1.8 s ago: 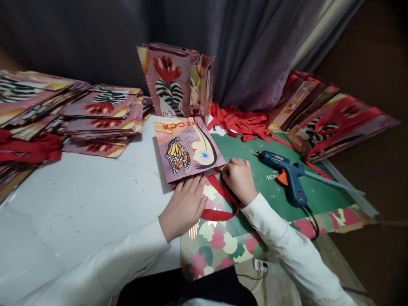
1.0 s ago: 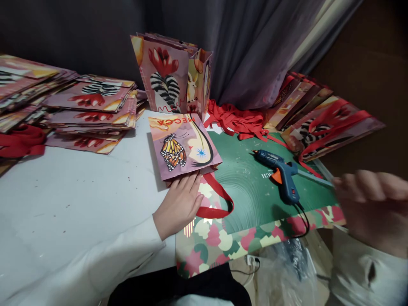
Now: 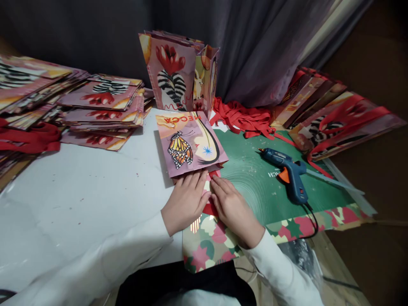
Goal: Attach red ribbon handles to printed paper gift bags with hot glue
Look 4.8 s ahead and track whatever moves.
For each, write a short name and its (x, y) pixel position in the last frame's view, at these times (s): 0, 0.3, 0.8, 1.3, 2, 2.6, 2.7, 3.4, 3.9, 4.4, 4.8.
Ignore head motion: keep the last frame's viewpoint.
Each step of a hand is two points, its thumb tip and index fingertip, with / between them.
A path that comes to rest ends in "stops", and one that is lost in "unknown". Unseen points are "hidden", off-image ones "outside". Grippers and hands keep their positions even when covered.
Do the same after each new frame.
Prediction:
pink butterfly-print gift bag with red handle: (191, 143) (191, 143) (190, 144) (190, 144) (192, 143) (184, 137) (185, 136) (184, 145) (185, 144) (185, 142) (184, 140)
left hand: (209, 191)/(207, 171) (208, 190)/(206, 171) (207, 190)/(206, 169) (203, 184)/(203, 174) (182, 182)/(186, 179) (171, 167)/(173, 170) (174, 167)/(175, 169) (185, 174)/(186, 173) (174, 173)/(176, 174) (166, 172)/(172, 172) (165, 171)/(172, 171)
right hand: (213, 195)/(207, 181) (212, 193)/(206, 181) (212, 192)/(208, 185) (208, 180)/(203, 175) (222, 172)/(211, 166) (215, 170)/(210, 163) (216, 167)/(207, 158) (207, 175)/(198, 168) (213, 171)/(204, 167) (217, 170)/(206, 165) (220, 170)/(208, 164)

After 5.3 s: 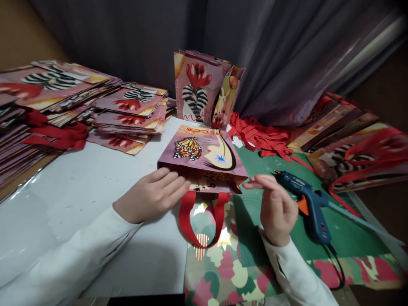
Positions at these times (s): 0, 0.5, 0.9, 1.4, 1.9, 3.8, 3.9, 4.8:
pink butterfly-print gift bag with red handle: (203, 155) (203, 154) (203, 154) (203, 153) (199, 150) (212, 157) stops
left hand: (185, 185)/(186, 186) (186, 184)/(189, 185) (185, 185)/(189, 185) (183, 187)/(190, 184) (185, 183)/(189, 181) (299, 182)/(299, 198) (338, 181)/(343, 205) (261, 146)/(251, 141)
right hand: (271, 192)/(257, 176) (291, 187)/(262, 196) (236, 187)/(234, 190) (244, 183)/(242, 183) (250, 193)/(242, 184) unknown

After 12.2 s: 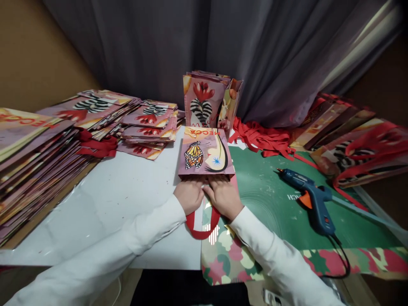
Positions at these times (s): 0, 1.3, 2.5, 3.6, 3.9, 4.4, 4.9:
pink butterfly-print gift bag with red handle: (205, 154) (203, 151) (209, 157) (227, 173) (224, 179) (214, 161) (214, 162)
left hand: (202, 189)/(204, 181) (190, 175)/(193, 174) (181, 186)/(193, 183) (217, 190)/(219, 191) (221, 164)/(222, 166) (210, 146)/(206, 135) (199, 149)/(193, 144)
right hand: (204, 187)/(206, 175) (223, 182)/(218, 173) (235, 187)/(224, 180) (217, 221)/(208, 221) (256, 168)/(246, 180) (256, 127)/(251, 127) (277, 164)/(268, 165)

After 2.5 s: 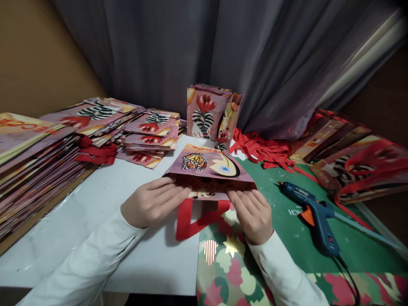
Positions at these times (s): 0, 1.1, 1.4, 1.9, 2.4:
pink butterfly-print gift bag with red handle: (209, 168) (227, 185) (224, 191) (214, 171) (214, 173)
left hand: (180, 199)/(193, 196) (216, 204)/(218, 204) (222, 176)/(223, 178) (210, 156)/(206, 144) (199, 160)/(194, 154)
right hand: (236, 202)/(224, 193) (215, 239)/(207, 237) (257, 182)/(246, 193) (256, 139)/(251, 139) (280, 181)/(270, 180)

